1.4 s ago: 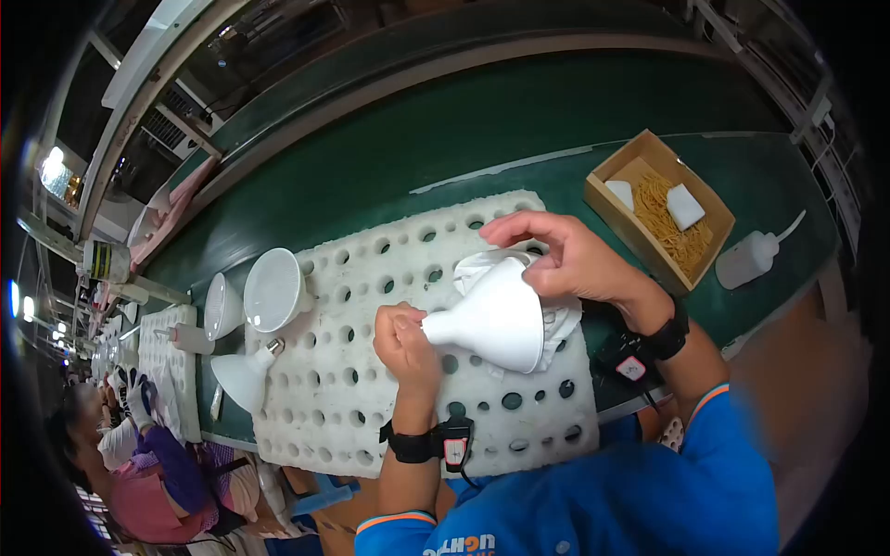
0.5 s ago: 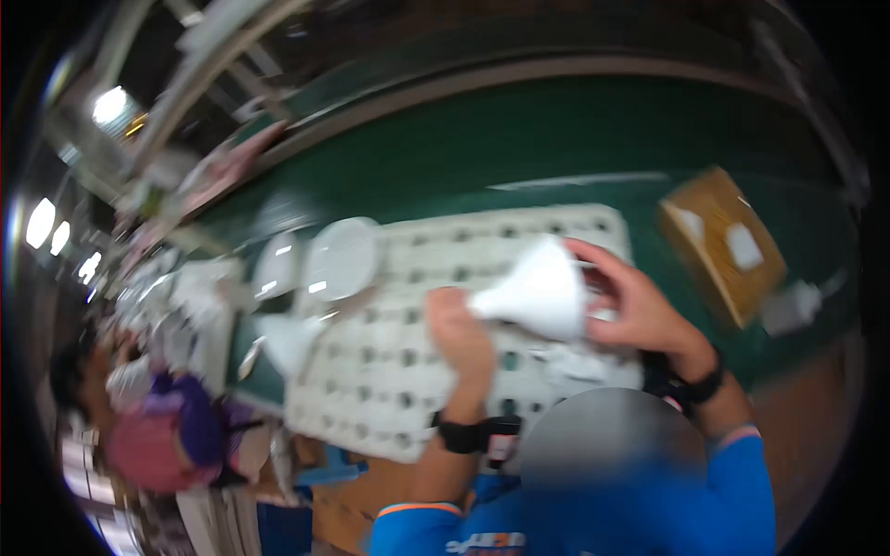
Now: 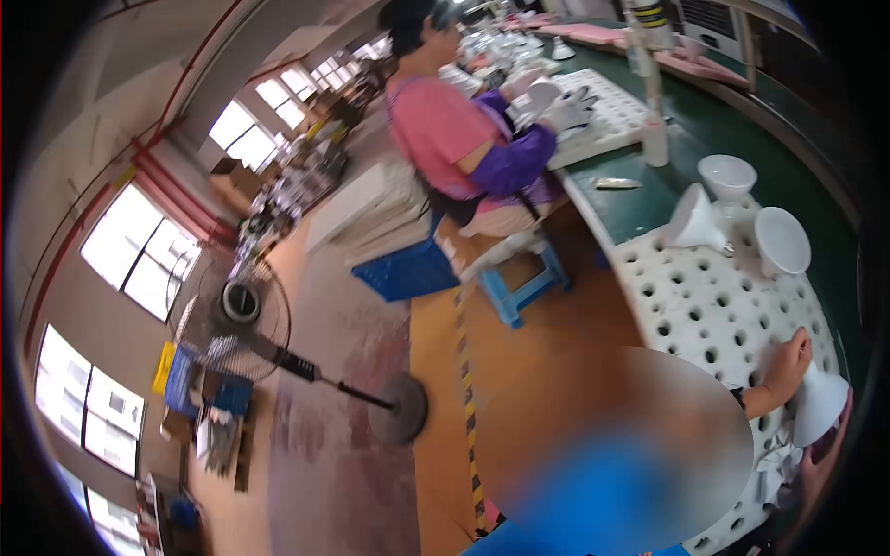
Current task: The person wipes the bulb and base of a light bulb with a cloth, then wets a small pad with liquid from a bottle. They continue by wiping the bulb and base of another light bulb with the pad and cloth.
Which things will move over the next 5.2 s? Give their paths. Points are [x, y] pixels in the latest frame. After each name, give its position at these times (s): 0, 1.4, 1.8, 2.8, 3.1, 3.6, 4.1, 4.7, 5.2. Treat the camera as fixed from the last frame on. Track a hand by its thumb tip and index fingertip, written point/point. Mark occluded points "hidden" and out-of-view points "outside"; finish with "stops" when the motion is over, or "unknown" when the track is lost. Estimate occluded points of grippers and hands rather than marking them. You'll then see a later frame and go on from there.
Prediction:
white reflector light bulb: [819, 403] [808, 428] [808, 428] [812, 427] [810, 431] [806, 444] [804, 414] [822, 419] [824, 423]
left hand: [804, 342]/[801, 345] [792, 372]/[786, 384] [791, 370]/[784, 383] [800, 368]/[789, 380] [802, 370]/[790, 380] [796, 381]/[787, 384] [796, 357]/[789, 376] [801, 395]/[801, 384] [797, 406]/[798, 390]

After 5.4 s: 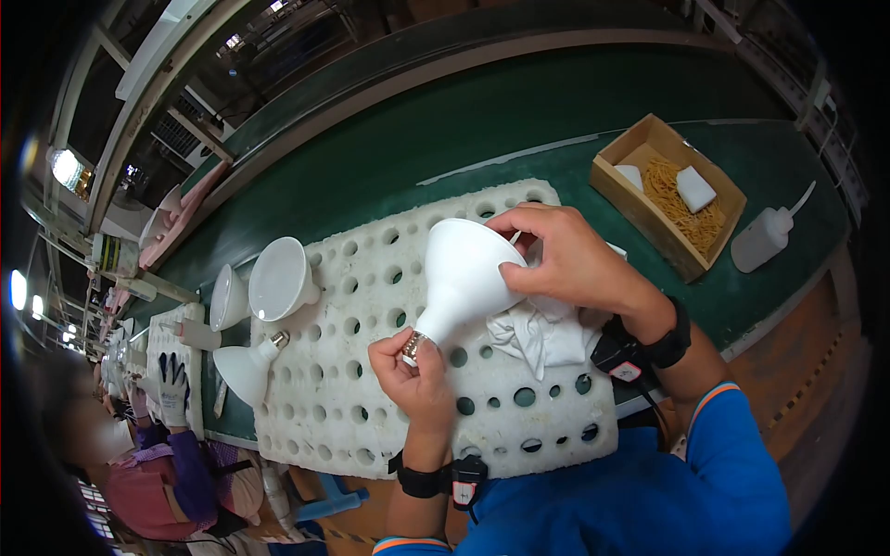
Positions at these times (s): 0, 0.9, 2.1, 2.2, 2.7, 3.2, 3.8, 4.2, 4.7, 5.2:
white reflector light bulb: [466, 277] [466, 279] [467, 279] [467, 279] [465, 280] [464, 279] [442, 281] [435, 280] [436, 281] [438, 289]
white cloth: [547, 325] [547, 325] [547, 325] [547, 325] [547, 325] [547, 325] [541, 305] [482, 426] [385, 412] [508, 238]
left hand: [420, 341]/[405, 335] [430, 344]/[410, 342] [432, 347]/[413, 345] [433, 346]/[414, 345] [438, 353]/[416, 346] [431, 345]/[412, 344] [397, 343]/[389, 339] [395, 342]/[386, 342] [413, 355]/[391, 344] [413, 345]/[398, 345]
right hand: [504, 273]/[494, 233] [507, 270]/[489, 238] [509, 257]/[487, 237] [509, 257]/[485, 238] [511, 260]/[484, 240] [508, 265]/[480, 236] [562, 292]/[543, 272] [499, 394]/[475, 392] [442, 402]/[400, 398] [550, 253]/[513, 212]

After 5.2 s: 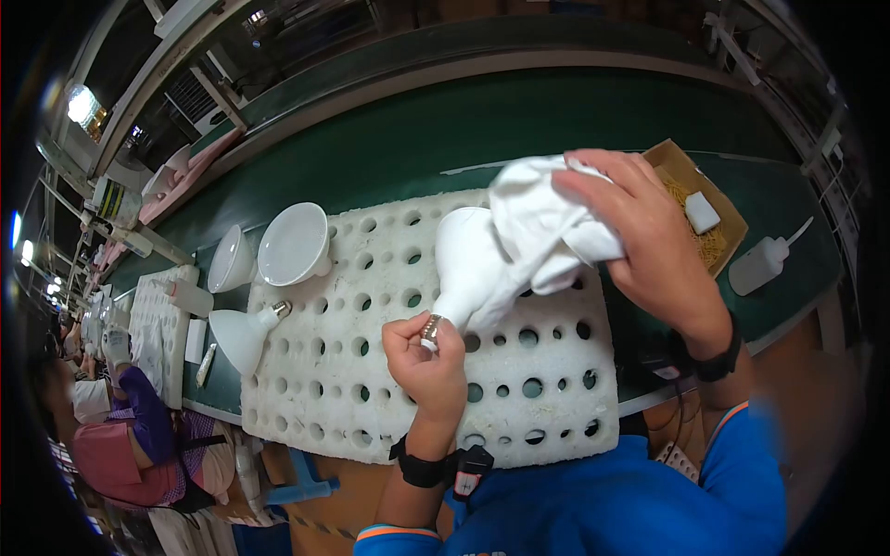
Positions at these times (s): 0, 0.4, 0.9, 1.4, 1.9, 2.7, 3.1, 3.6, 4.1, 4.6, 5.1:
white cloth: [545, 225] [562, 385] [617, 346] stops
white sponge pad: [701, 213] [701, 213] [701, 213] [701, 213] [701, 213] [701, 213] [701, 213] [701, 213] [699, 210] [534, 246] [470, 276]
left hand: [438, 320]/[422, 319] [421, 316]/[408, 312] [423, 317]/[415, 316] [424, 320]/[413, 320] [426, 322]/[414, 321] [428, 322]/[413, 322] [425, 317]/[414, 311] [418, 320]/[413, 305] [418, 318]/[410, 304] [435, 319]/[417, 310] [438, 324]/[421, 316]
right hand: [591, 239]/[568, 195] [578, 372]/[562, 375] [541, 250]/[524, 212] [508, 241]/[494, 232] [507, 238]/[492, 233] [506, 240]/[490, 231] [525, 235]/[496, 221] [628, 238]/[616, 231] [699, 225]/[702, 201] [555, 285]/[531, 248] [490, 319]/[462, 302]

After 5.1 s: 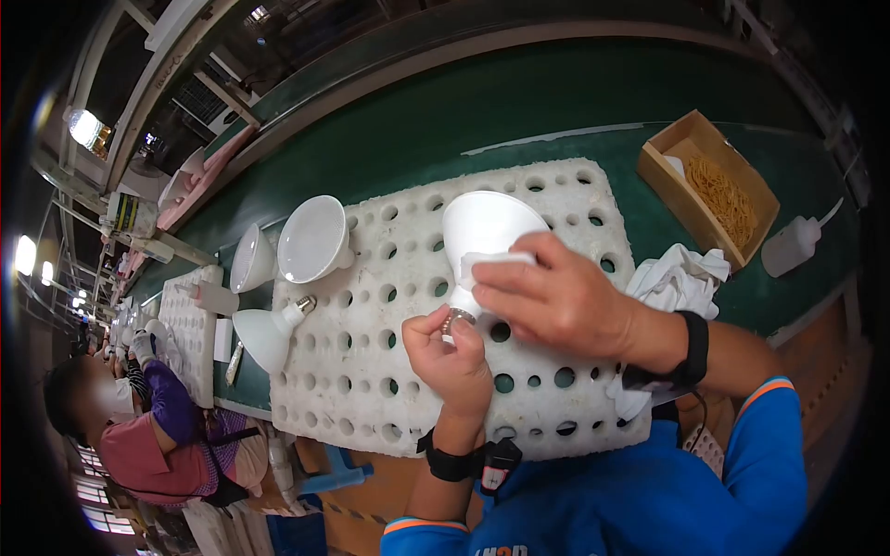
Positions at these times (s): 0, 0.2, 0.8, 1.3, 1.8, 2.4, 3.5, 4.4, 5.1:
white reflector light bulb: [487, 242] [488, 249] [490, 250] [522, 251] [507, 241] [513, 252] [524, 248] [537, 241] [510, 241]
white sponge pad: [495, 267] [518, 201] [515, 205] [537, 203] [570, 237] [567, 217] [604, 240] [546, 282] [555, 230]
left hand: [464, 318]/[446, 310] [472, 317]/[448, 309] [489, 322]/[467, 312] [496, 326]/[475, 311] [468, 315]/[452, 311] [499, 321]/[475, 317] [494, 321]/[464, 312] [519, 330]/[493, 323] [503, 325]/[473, 318]
right hand: [518, 311]/[487, 296] [542, 239]/[520, 211] [525, 249]/[502, 230] [554, 231]/[536, 207] [583, 274]/[566, 233] [568, 270]/[549, 238] [610, 270]/[595, 239] [552, 328]/[527, 303] [568, 283]/[540, 251]

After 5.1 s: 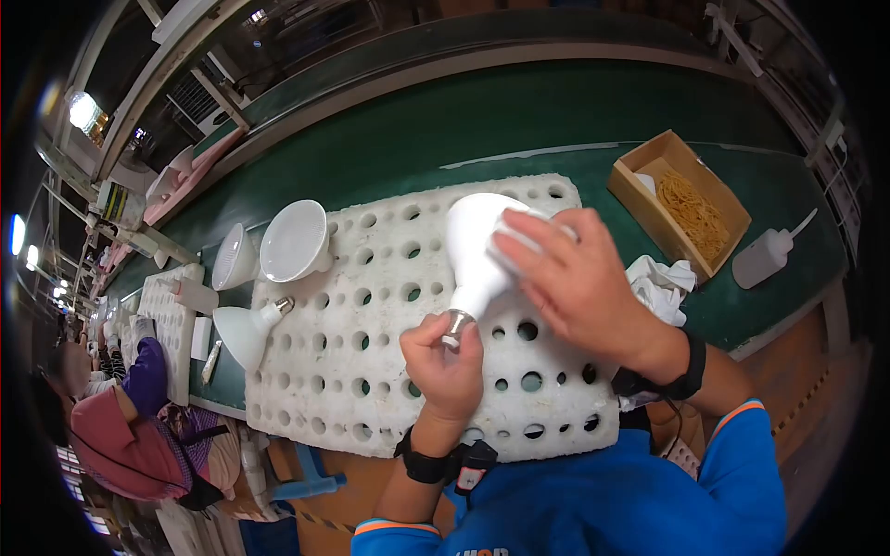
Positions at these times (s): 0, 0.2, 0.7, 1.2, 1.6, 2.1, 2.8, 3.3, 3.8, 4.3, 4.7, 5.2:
white reflector light bulb: [481, 250] [485, 263] [506, 248] [462, 278] stops
white sponge pad: [520, 236] [512, 222] [527, 198] [660, 251] [641, 313] [578, 278] [573, 281] [575, 281] [575, 285] [583, 283] [595, 276] [565, 263]
translucent squeeze bottle: [762, 259] [762, 259] [762, 259] [762, 259] [762, 259] [762, 259] [675, 400] [660, 391] [684, 358] [764, 248] hidden hidden
left hand: [471, 325]/[442, 317] [490, 329]/[472, 317] [475, 312]/[449, 303] [527, 290]/[490, 265] [662, 337]/[651, 318] [602, 302]/[595, 304] [600, 304]/[592, 303] [600, 308]/[591, 309] [601, 308]/[593, 301] [607, 306]/[596, 303] [601, 308]/[590, 293] [584, 296]/[573, 268]
right hand: [531, 286]/[505, 254] [514, 269]/[492, 246] [559, 209]/[530, 180] [681, 282]/[675, 217] [639, 362]/[669, 284] [756, 275]/[799, 268] [680, 440]/[654, 370] [657, 422]/[634, 377] [675, 400]/[667, 331] [758, 246]/[773, 239] [771, 238]/[788, 197] [607, 267]/[584, 229]

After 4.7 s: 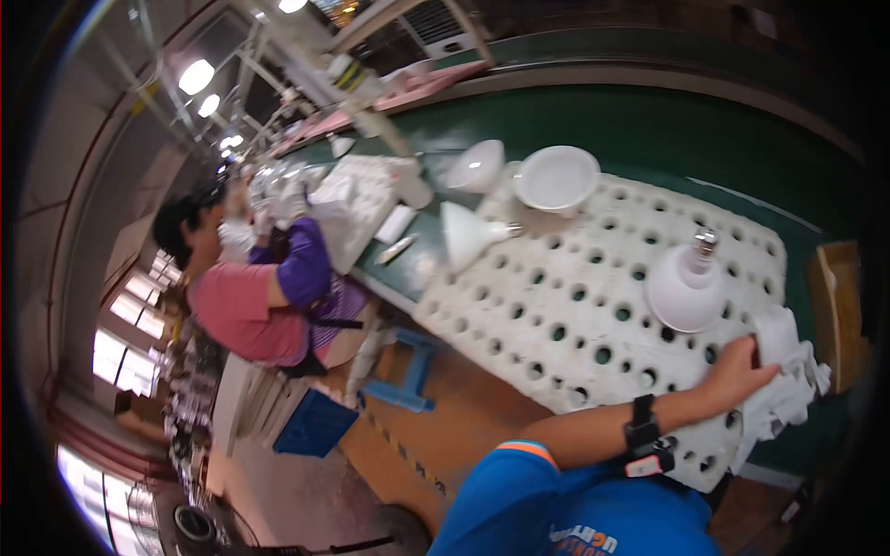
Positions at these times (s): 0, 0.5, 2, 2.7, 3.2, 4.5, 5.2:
white reflector light bulb: [687, 284] [687, 284] [719, 261] [726, 258] [717, 262] [736, 270] [753, 277]
white sponge pad: [776, 336] [768, 310] [786, 231] [784, 244] [775, 255] [790, 269] [755, 285]
left hand: [769, 366]/[766, 350] [771, 344]/[770, 318] [716, 261]/[700, 238] [724, 282]/[712, 256] [707, 280]/[695, 267] [712, 291]/[696, 275] [730, 341]/[728, 322]

